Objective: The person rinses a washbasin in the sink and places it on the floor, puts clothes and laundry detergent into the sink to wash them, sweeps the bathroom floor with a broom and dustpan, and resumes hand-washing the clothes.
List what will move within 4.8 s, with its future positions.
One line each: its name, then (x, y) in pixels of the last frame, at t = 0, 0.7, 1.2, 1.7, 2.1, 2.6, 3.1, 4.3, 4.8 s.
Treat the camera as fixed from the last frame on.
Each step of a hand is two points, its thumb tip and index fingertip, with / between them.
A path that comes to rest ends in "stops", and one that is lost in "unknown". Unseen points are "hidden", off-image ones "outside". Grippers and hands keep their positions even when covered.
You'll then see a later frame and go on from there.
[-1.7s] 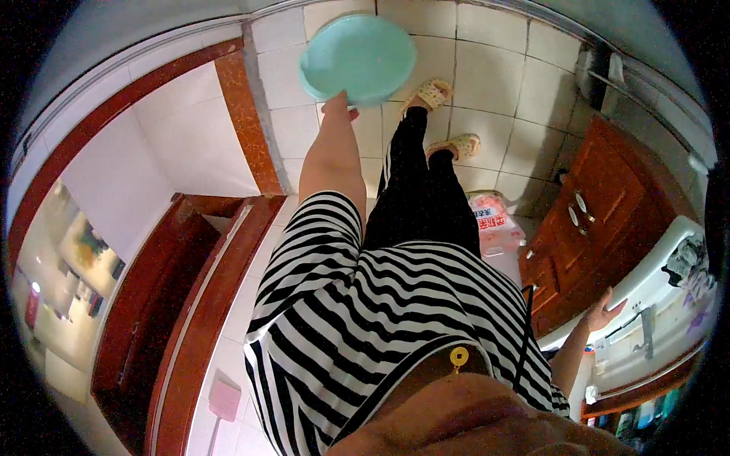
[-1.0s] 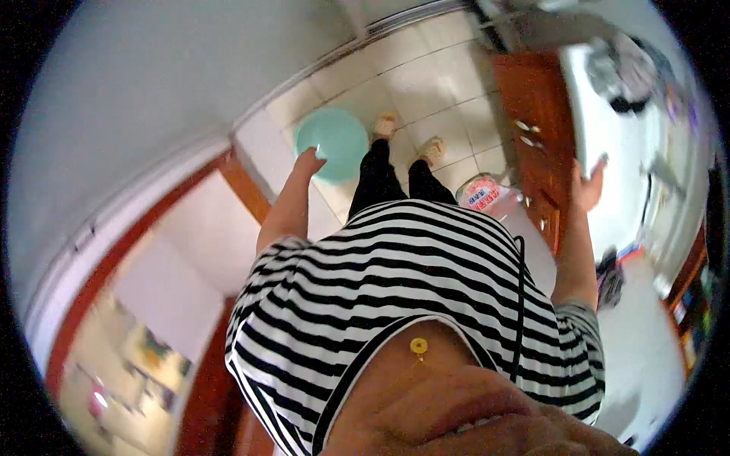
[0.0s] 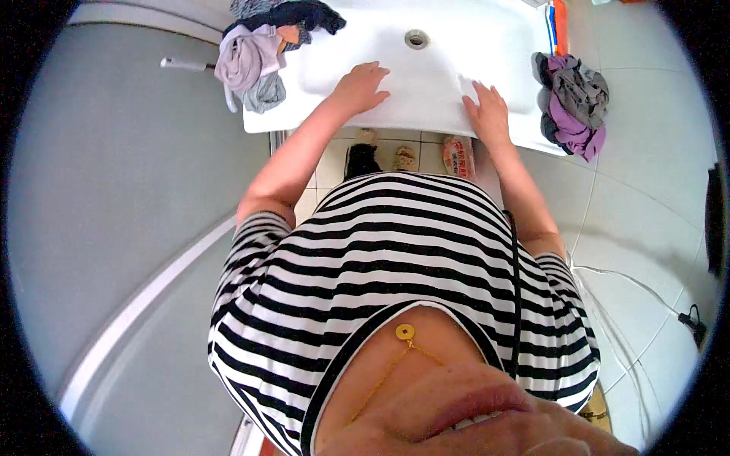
left hand: (385, 86)/(387, 66) (423, 70)/(420, 45) (416, 56)/(414, 36) (414, 37)/(414, 34) (415, 41)/(412, 35) (419, 34)/(412, 31) (415, 37)/(409, 33) (414, 59)/(419, 46) (423, 45)/(417, 35)
right hand: (460, 98)/(467, 81) (471, 96)/(474, 92) stops

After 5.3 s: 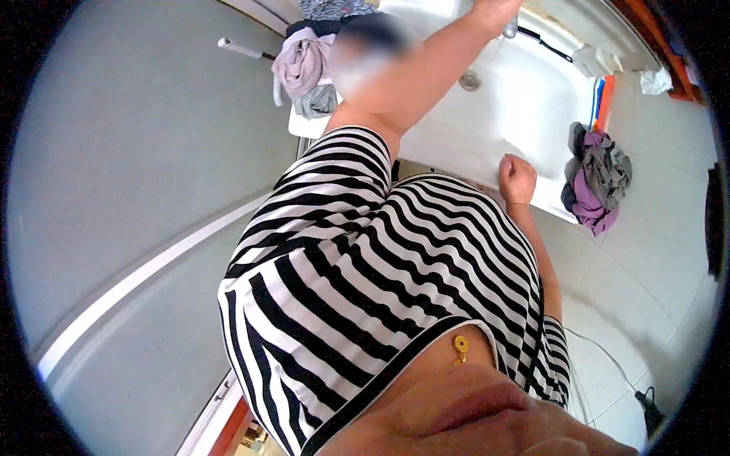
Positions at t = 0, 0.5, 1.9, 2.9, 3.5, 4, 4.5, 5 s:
bundle of striped, navy and pale pink clothes: (316, 51) (321, 57) (393, 75) (401, 78) (396, 77) (397, 80) (400, 70) (400, 70)
bundle of purple and gray clothes: (602, 180) (602, 180) (602, 180) (597, 137) (477, 89) stops
black garment: (573, 171) (573, 171) (573, 171) (573, 171) (573, 171) (592, 149) (517, 117) (517, 117)
chrome faucet lever: (510, 14) (497, 21) stops
left hand: outside (291, 34)/(270, 28) (396, 66)/(401, 46) (426, 84)/(420, 62) (426, 83)/(421, 61) (401, 91)/(400, 45) (464, 111)/(482, 93) (475, 122)/(492, 110)
right hand: (506, 158)/(508, 155) (505, 158)/(507, 157) (506, 160)/(509, 158) (600, 164)/(619, 152) (553, 140)/(581, 130) (592, 167)/(604, 162) (509, 174)/(513, 160) (463, 242)/(467, 239)

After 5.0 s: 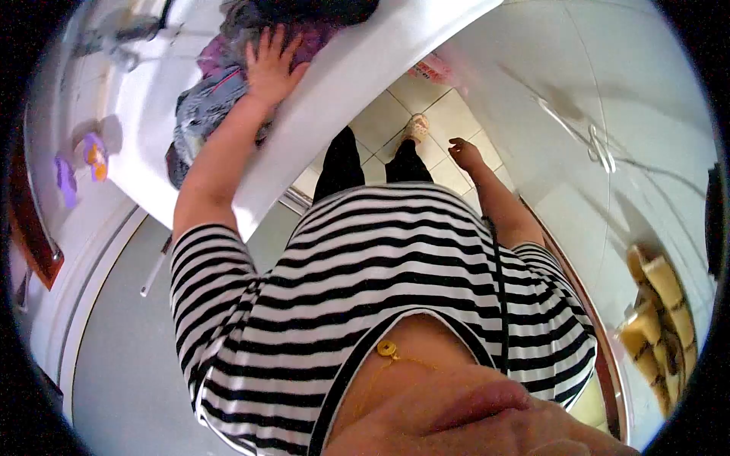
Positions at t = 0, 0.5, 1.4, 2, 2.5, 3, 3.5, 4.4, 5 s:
bundle of striped, navy and pale pink clothes: (211, 117) (211, 117) (211, 117) (192, 144) (189, 163) stops
bundle of purple and gray clothes: (265, 40) (271, 42) (260, 39) (336, 43) stops
pink laundry detergent bag: (431, 70) (437, 68) (457, 136) (524, 155) (502, 67) (507, 63) (508, 87) (506, 69) (502, 119)
left hand: (305, 62)/(301, 32) (300, 58)/(297, 29) (299, 58)/(292, 30) (228, 108)/(216, 95) (391, 97)/(388, 50) (399, 81)/(397, 66) outside outside (277, 48)/(287, 17)
right hand: (449, 145)/(450, 136) (431, 73)/(433, 62) (488, 144)/(487, 138) (654, 276)/(682, 241) outside outside outside (582, 160)/(592, 147) (634, 256)/(660, 259)

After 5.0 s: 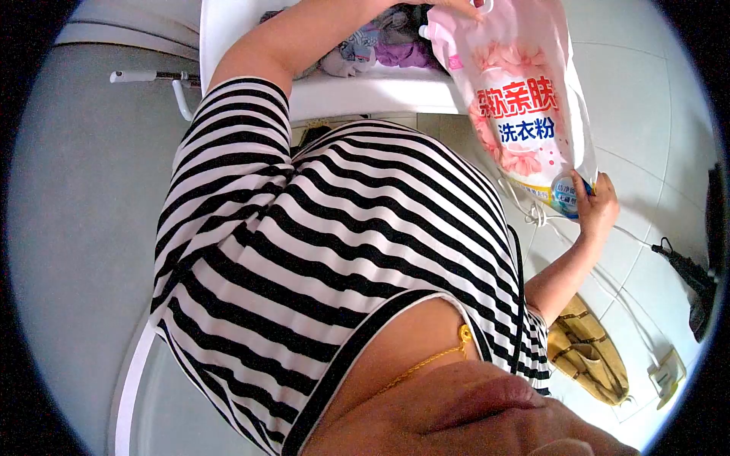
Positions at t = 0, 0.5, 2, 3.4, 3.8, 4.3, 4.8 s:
pink laundry detergent bag: (513, 103) (509, 103) (530, 104) (489, 105) (478, 117) (525, 105) (563, 52)
left hand: (475, 18)/(479, 14) (476, 20)/(485, 13) (537, 39)/(539, 29) (476, 49)/(479, 44) (432, 5)/outside (429, 2)/(423, 6) outside
right hand: (574, 171)/(589, 177) (582, 170)/(599, 178) (545, 186)/(552, 186) (514, 142)/(511, 145) (513, 147)/(510, 155) (581, 133)/(579, 144) (619, 70)/(623, 81)

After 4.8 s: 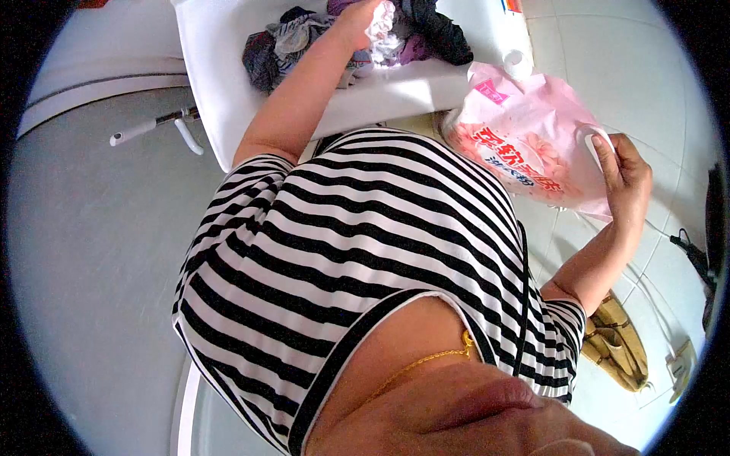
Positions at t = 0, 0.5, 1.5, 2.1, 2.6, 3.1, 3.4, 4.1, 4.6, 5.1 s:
bundle of striped, navy and pale pink clothes: (293, 48) (293, 48) (293, 48) (293, 48) (293, 48) (313, 60) (328, 50) (338, 52) (386, 68) (339, 50)
bundle of purple and gray clothes: (398, 33) (398, 33) (398, 33) (398, 33) (398, 33) (398, 33) (398, 33) (407, 27) (400, 27) (386, 49)
pink laundry detergent bag: (528, 142) (511, 164) (446, 145) (448, 133) (443, 133) (443, 133) (443, 133) (443, 133) (443, 133) hidden
left hand: outside/(386, 7) outside (405, 2)/(406, 4) outside outside (347, 33)/outside (364, 12)/(352, 1) (343, 20)/(313, 14) (383, 65)/(386, 39) outside
right hand: (595, 139)/(601, 143) (559, 188)/(564, 195) (456, 146)/(457, 149) (459, 111)/(459, 104) (481, 111)/(482, 105) (482, 60)/(489, 54) (479, 61)/(484, 57) outside (408, 59)/(403, 35) (378, 20)/(384, 15)

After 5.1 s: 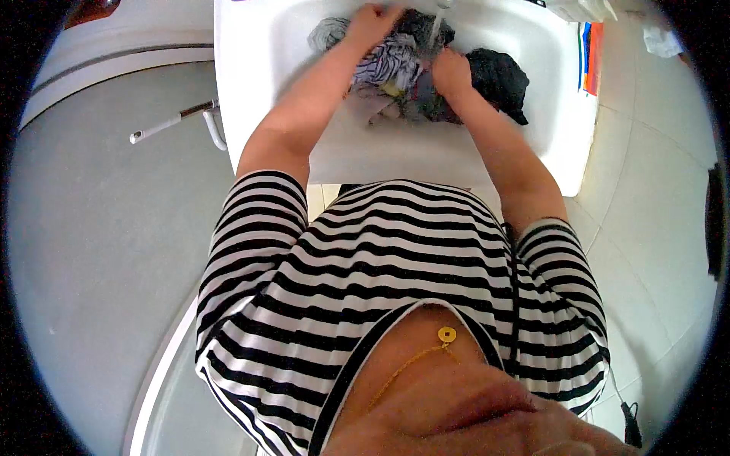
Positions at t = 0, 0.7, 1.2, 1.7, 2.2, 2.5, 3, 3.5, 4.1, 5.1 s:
bundle of striped, navy and pale pink clothes: (386, 68) (372, 100) (390, 79) (418, 89) (405, 85) (404, 83) (401, 74) (399, 84) (392, 82) (397, 77)
bundle of purple and gray clothes: (431, 91) (440, 83) (440, 84) (466, 95) (442, 89) (434, 112) (448, 91) (430, 126) (431, 97) (457, 97)
left hand: (399, 12)/(384, 7) (406, 91)/(396, 65) (389, 28)/(367, 13) (411, 40)/(402, 25) (410, 48)/(402, 30) (412, 91)/(405, 70) (413, 27)/(400, 19) (404, 101)/(398, 87) (410, 31)/(400, 32) (384, 35)/(370, 29)
right hand: (429, 61)/(437, 55) (418, 114)/(422, 84) (426, 29)/(439, 20) (467, 64)/(465, 52) (430, 60)/(440, 44) (426, 115)/(424, 93) (428, 88)/(430, 68) (428, 104)/(434, 73) (433, 55)/(440, 45) (408, 54)/(422, 48)

